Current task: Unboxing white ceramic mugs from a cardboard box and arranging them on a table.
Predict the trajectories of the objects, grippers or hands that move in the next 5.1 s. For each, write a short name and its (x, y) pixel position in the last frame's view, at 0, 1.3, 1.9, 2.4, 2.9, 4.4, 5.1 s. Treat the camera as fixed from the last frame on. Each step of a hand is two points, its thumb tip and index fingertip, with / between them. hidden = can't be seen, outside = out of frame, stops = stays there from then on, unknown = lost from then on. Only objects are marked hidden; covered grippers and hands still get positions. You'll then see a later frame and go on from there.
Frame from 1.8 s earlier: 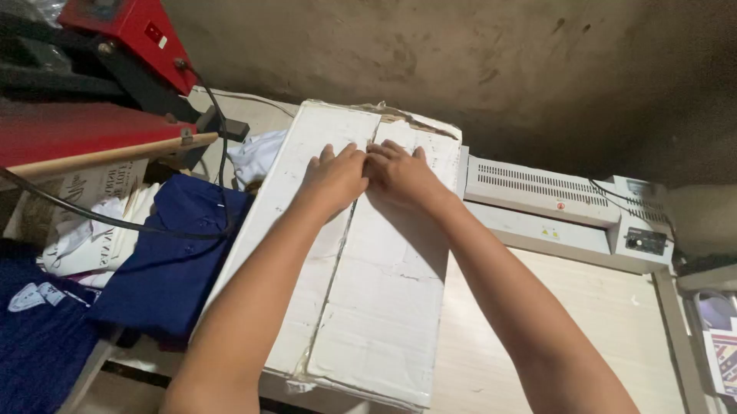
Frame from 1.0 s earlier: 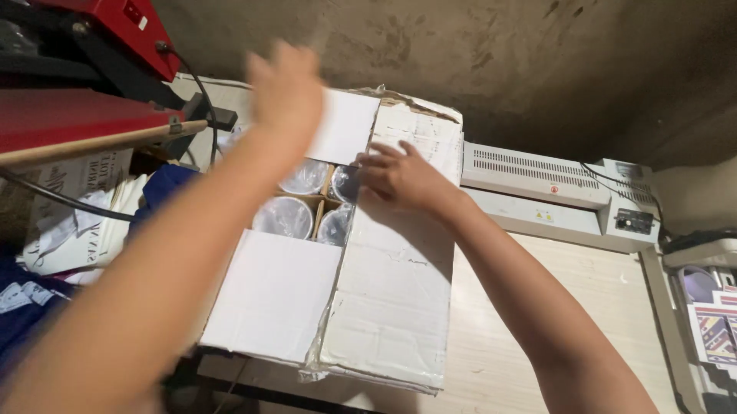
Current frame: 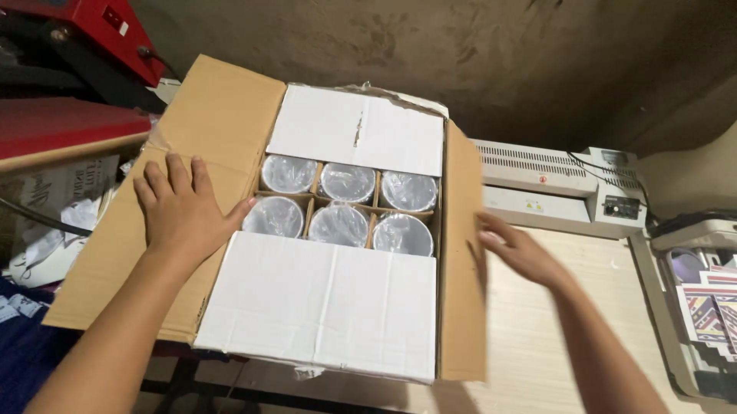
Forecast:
white cardboard box: (340, 228) (336, 225) (344, 224) (339, 204) hidden (339, 221) (339, 221)
left hand: (248, 202)/(191, 157) (248, 201)/(226, 185) (255, 197)/(237, 180) (346, 249)/(333, 237) unknown
right hand: (481, 235)/(481, 214) (412, 70)/(422, 46) (398, 110)/(410, 110) (400, 187)/(391, 164) (416, 208)/(409, 186) (398, 152)/(413, 138) (410, 130)/(406, 123)

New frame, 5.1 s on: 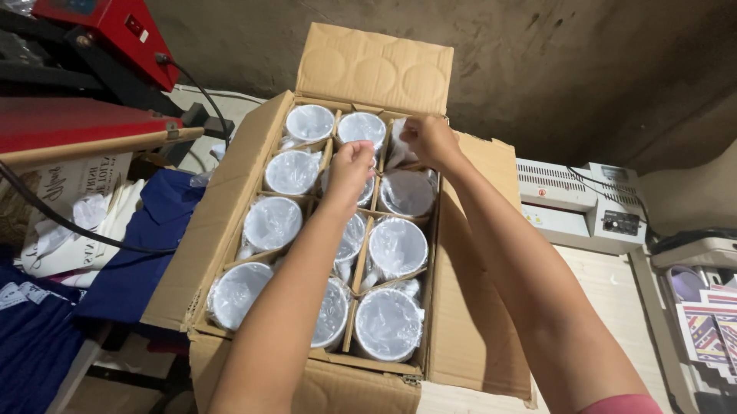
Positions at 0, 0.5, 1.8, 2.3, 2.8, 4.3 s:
white ceramic mug: (405, 140) (417, 111) (384, 130) (385, 124) (377, 122) (380, 135)
clear plastic bag: (403, 143) (413, 117) (384, 142) (378, 130) (377, 110) (406, 142)
left hand: (371, 146)/(373, 147) (355, 132)/(373, 136) (334, 122)/(376, 112) (321, 126)/(360, 116) (317, 128)/(357, 113) (324, 142)/(355, 121)
right hand: (412, 139)/(408, 133) (427, 82)/(427, 82) (427, 147)/(418, 122) (391, 151)/(421, 85) (358, 186)/(363, 136) (437, 155)/(432, 170)

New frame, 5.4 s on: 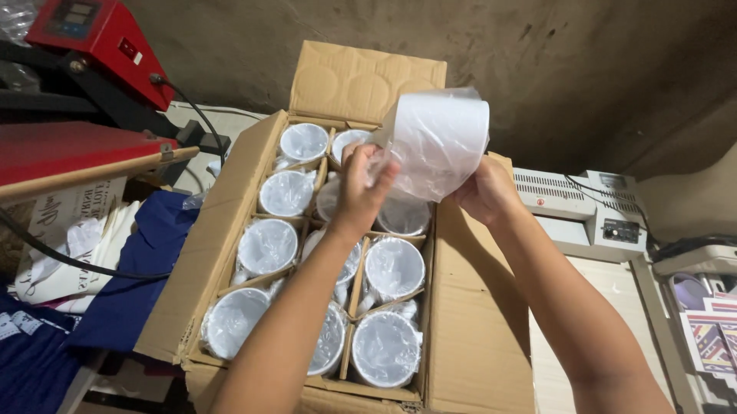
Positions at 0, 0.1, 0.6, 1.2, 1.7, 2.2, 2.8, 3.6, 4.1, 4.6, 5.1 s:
white ceramic mug: (440, 138) (437, 136) (445, 133) (480, 130) (503, 129) (486, 143) (510, 156) (587, 207) (588, 270) stops
clear plastic bag: (424, 152) (423, 153) (403, 157) (424, 175) (416, 158) (416, 164) (397, 167) (365, 161) stops
left hand: (390, 165)/(384, 146) (407, 167)/(388, 140) (378, 165)/(375, 137) (415, 181)/(403, 170) (392, 179)/(396, 165) (420, 172)/(427, 149) (389, 151)/(386, 151) (578, 196)/(570, 177) (580, 251)/(570, 249) (582, 248)/(572, 253) (585, 245)/(570, 242)
right hand: (460, 146)/(439, 145) (461, 146)/(440, 146) (457, 151)/(444, 148) (483, 137)/(463, 125) (500, 140)/(471, 131) (490, 147)/(463, 139) (532, 163)/(514, 161) (619, 207)/(597, 209) (614, 267)/(607, 277) (606, 263)/(600, 275) (614, 261)/(606, 274)

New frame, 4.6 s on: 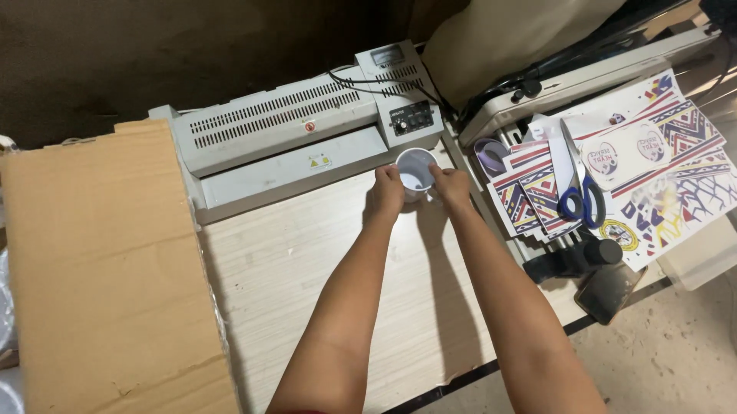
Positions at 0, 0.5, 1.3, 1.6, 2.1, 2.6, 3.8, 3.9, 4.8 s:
white ceramic mug: (416, 174) (415, 177) (395, 195) stops
left hand: (394, 165)/(391, 171) (398, 157)/(388, 157) outside outside outside outside outside outside outside
right hand: (430, 164)/(433, 176) (435, 160)/(435, 174) outside outside outside outside outside outside outside

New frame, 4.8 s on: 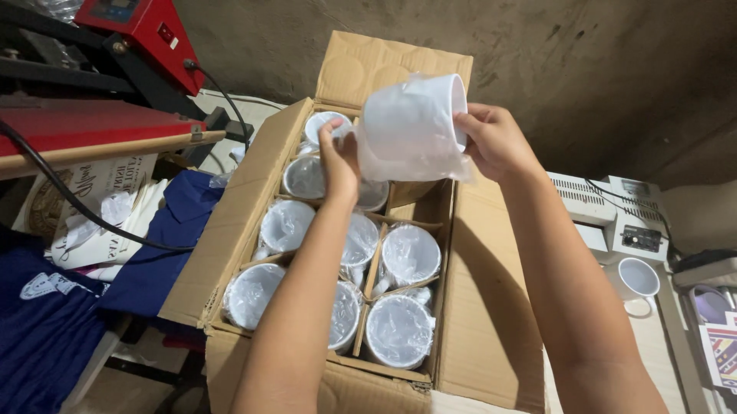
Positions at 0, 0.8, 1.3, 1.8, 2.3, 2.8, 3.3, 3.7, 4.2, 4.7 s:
white ceramic mug: (415, 121) (481, 94) (471, 115) (460, 128) (522, 152) (643, 260) (588, 275) (582, 270) (589, 271) (585, 279)
clear plastic bag: (409, 138) (419, 159) (433, 194) (436, 205) (415, 205) (395, 204) stops
left hand: (356, 131)/(357, 128) (386, 151)/(395, 144) (441, 208)/(436, 203) (435, 204)/(428, 191) (474, 166)/(466, 137) (624, 288)/(637, 222) (582, 299)/(579, 247) (579, 294)/(571, 245) (584, 294)/(580, 241) (715, 235)/(728, 185)
right hand: (454, 114)/(440, 116) (477, 112)/(463, 115) (473, 127)/(460, 136) (468, 146)/(458, 149) (557, 160)/(542, 160) (651, 262)/(640, 264) (603, 276)/(602, 282) (600, 271)/(601, 282) (610, 274)/(604, 282) (627, 223)/(627, 211)

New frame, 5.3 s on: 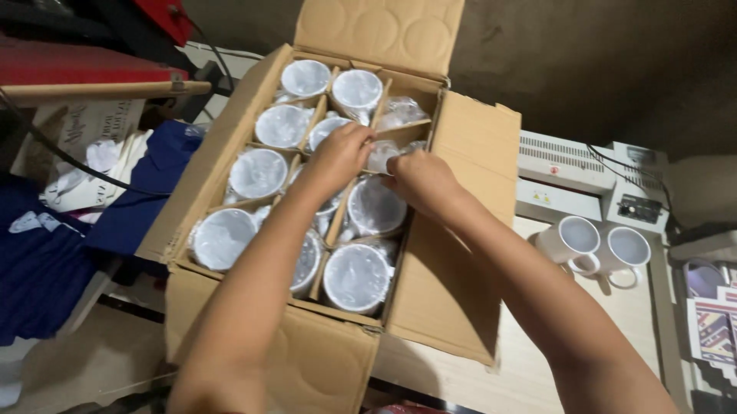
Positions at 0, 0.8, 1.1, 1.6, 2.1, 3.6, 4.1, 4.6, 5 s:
white ceramic mug: (377, 206) (392, 186) (380, 112) (344, 86) (338, 85) (445, 80) (442, 87) (442, 106) (443, 108)
clear plastic bag: (377, 206) (388, 192) (384, 117) (338, 97) (346, 107) (385, 118) (410, 182) (391, 201) (424, 200)
left hand: (372, 147)/(372, 138) (367, 119)/(369, 120) (342, 96)/(365, 108) (308, 88)/(351, 88) (322, 97)/(330, 78) (369, 123)/(364, 89) (396, 202)/(403, 200) (386, 198)/(402, 185) (409, 175)/(409, 166)
right hand: (386, 181)/(395, 177) (403, 156)/(388, 143) (416, 78)/(398, 59) (347, 90)/(351, 73) (386, 131)/(381, 123) (488, 81)/(468, 75) (496, 82)/(461, 83) (493, 98)/(474, 95) (490, 102)/(476, 97)

